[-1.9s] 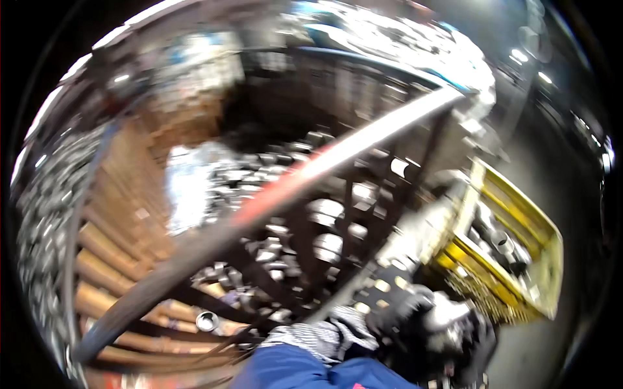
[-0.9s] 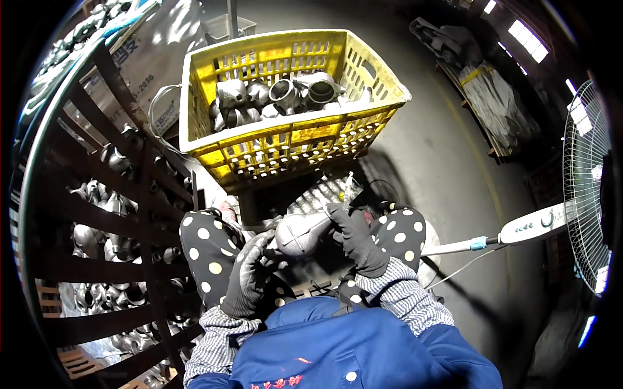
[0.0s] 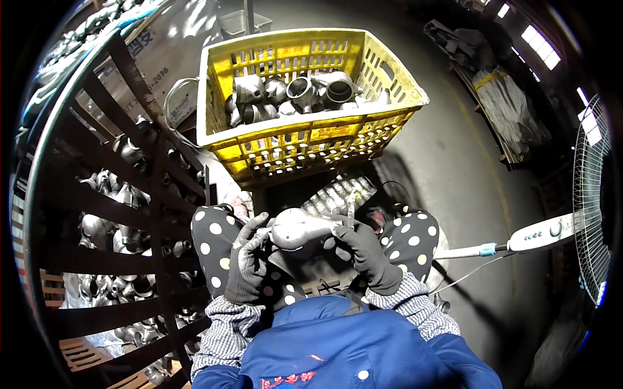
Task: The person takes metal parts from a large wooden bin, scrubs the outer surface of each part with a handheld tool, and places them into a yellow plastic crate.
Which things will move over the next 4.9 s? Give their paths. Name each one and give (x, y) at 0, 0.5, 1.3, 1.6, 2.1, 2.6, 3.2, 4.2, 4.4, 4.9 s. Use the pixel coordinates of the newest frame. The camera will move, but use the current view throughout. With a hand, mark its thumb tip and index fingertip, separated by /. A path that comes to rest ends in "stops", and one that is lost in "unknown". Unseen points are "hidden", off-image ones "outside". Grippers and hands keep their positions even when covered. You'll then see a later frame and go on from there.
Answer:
silver cast metal housing: (297, 231) (302, 235) (299, 235) (297, 239) (304, 239) (307, 240) (317, 239) (299, 225) stops
thin metal hand file: (351, 211) (358, 211) (358, 213) (350, 217) (355, 215) (350, 220) (344, 220) (317, 249) stops
left hand: (261, 234)/(264, 217) (265, 229)/(270, 216) (265, 225)/(277, 223) (270, 232)/(283, 226) (275, 233)/(285, 252) (282, 243)/(289, 239) (311, 255)/(313, 242) (294, 258)/(296, 241) stops
right hand: (336, 226)/(327, 220) (342, 227)/(335, 235) (337, 229)/(331, 221) (336, 235)/(334, 217) (341, 230)/(338, 223) (337, 237)/(337, 226) (337, 232)/(333, 208) (337, 266)/(328, 244) stops

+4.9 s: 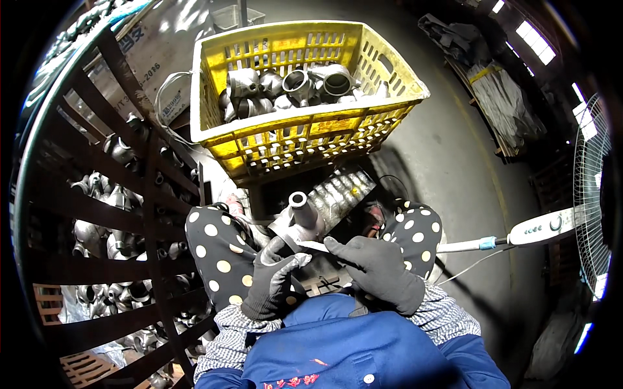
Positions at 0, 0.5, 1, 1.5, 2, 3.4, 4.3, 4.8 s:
silver cast metal housing: (299, 222) (301, 223) (300, 224) (299, 228) (305, 233) (303, 225) (320, 243) (318, 228)
thin metal hand file: (316, 246) (318, 246) (319, 248) (325, 247) (337, 233) (309, 229) (358, 210) (380, 201)
left hand: (299, 255)/(299, 239) (303, 255)/(302, 241) (300, 256)/(299, 239) (295, 251)/(297, 241) (305, 255)/(303, 240) (310, 255)/(304, 236) (304, 256)/(304, 243) (276, 239)/(287, 227)
right hand: (341, 264)/(328, 243) (349, 261)/(327, 242) (349, 260)/(330, 243) (345, 263)/(334, 241) (341, 254)/(330, 234) (320, 253)/(311, 224) (338, 249)/(339, 225) (354, 222)/(350, 211)

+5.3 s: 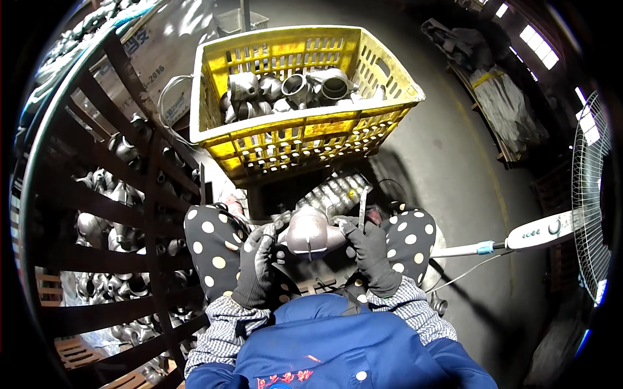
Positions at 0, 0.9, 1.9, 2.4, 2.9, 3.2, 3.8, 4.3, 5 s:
silver cast metal housing: (331, 85) (331, 85) (331, 85) (331, 85) (332, 89) (333, 85) (298, 221) (310, 252) (313, 250)
thin metal hand file: (362, 210) (361, 212) (344, 220) (332, 225) (329, 240) (332, 237) (367, 208) (350, 219) (371, 201)
left hand: (270, 233)/(274, 226) (269, 222)/(283, 227) (81, 132)/(77, 123) (247, 74)/(244, 69) (331, 87)/(333, 66) (328, 77)/(334, 68) (291, 220)/(292, 205) (295, 259)/(306, 223) (290, 225)/(311, 223)
right hand: (345, 224)/(338, 222) (354, 219)/(343, 237) (339, 236)/(330, 232) (333, 240)/(322, 235) (327, 249)/(323, 255) (331, 248)/(322, 246) (351, 224)/(342, 216) (330, 235)/(328, 218) (347, 220)/(342, 213)

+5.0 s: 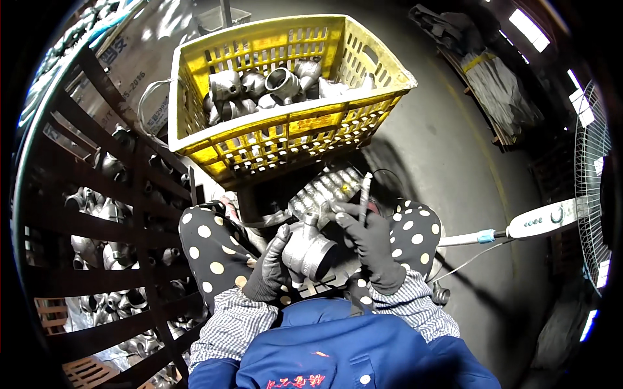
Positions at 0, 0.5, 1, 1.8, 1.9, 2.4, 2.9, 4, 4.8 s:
silver cast metal housing: (308, 252) (305, 246) (278, 246) (268, 246) (266, 246) (271, 248) stops
thin metal hand file: (364, 197) (331, 237) (311, 234) (294, 246) (296, 249) (306, 255) (287, 238) (297, 244) (301, 255)
left hand: (281, 228)/(304, 223) (279, 256)/(285, 226) (276, 259)/(270, 234) (275, 260)/(258, 228) (273, 259)/(255, 227) (279, 265)/(260, 225) (278, 264)/(257, 227) stops
right hand: (340, 219)/(335, 212) (322, 265)/(317, 255) (329, 255)/(321, 229) (326, 267)/(306, 242) (326, 268)/(308, 246) (325, 260)/(312, 253) (325, 257)/(309, 238) (330, 262)/(313, 242) (333, 267)/(312, 250)

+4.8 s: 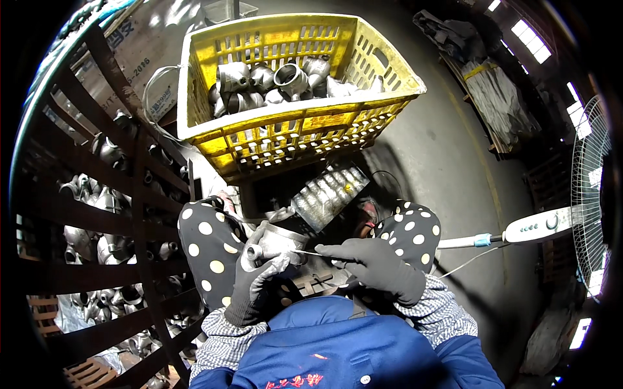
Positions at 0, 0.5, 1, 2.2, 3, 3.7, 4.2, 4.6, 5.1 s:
silver cast metal housing: (277, 246) (278, 245) (292, 250) (292, 246) (295, 250) (289, 249) (283, 247) stops
thin metal hand file: (310, 253) (311, 249) (322, 228) (345, 227) (337, 227) (337, 218) (314, 246) (303, 244) (305, 245)
left hand: (281, 259)/(265, 226) (276, 258)/(269, 231) (298, 268)/(282, 231) (290, 264)/(280, 224) (288, 268)/(269, 219) (298, 264)/(260, 218) (296, 257)/(252, 221) stops
right hand: (342, 265)/(322, 247) (345, 265)/(323, 245) (314, 255)/(310, 242) (327, 250)/(317, 224) (328, 246)/(319, 236) (331, 239)/(325, 222) (331, 263)/(322, 237) (334, 264)/(318, 246) (331, 265)/(319, 247)

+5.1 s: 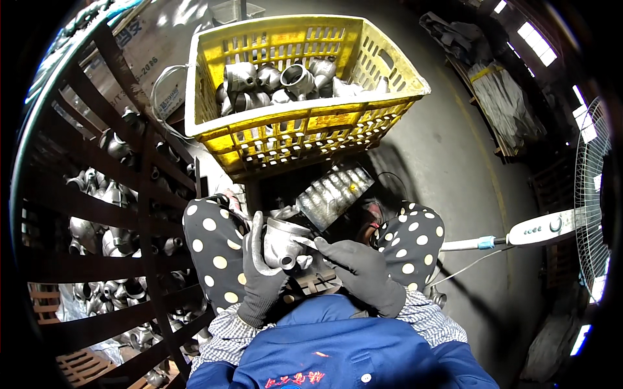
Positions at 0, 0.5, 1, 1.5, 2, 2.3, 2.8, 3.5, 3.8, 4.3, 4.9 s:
silver cast metal housing: (288, 244) (300, 252) (301, 253) (294, 247) (290, 244) (295, 245) (302, 243) (307, 247) (311, 245) (320, 238) (338, 261)
thin metal hand file: (308, 243) (324, 236) (322, 236) (328, 236) (334, 236) (344, 235) (351, 231) (359, 225) (360, 223) (378, 216) (338, 223)
left hand: (297, 255)/(257, 218) (309, 259)/(274, 220) (306, 258)/(279, 222) (305, 261)/(270, 217) (264, 239)/(279, 228) (256, 242)/(252, 212) (272, 238)/(268, 221) (272, 236)/(276, 225) (284, 236)/(282, 219) (283, 236)/(289, 223) (321, 277)/(324, 230)
right hand: (333, 264)/(322, 245) (308, 249)/(311, 220) (305, 250)/(305, 223) (328, 266)/(301, 241) (326, 255)/(319, 248) (331, 257)/(324, 248) (336, 251)/(330, 234) (350, 234)/(337, 240) (352, 229)/(344, 249) (360, 225)/(355, 225) (332, 246)/(333, 232)

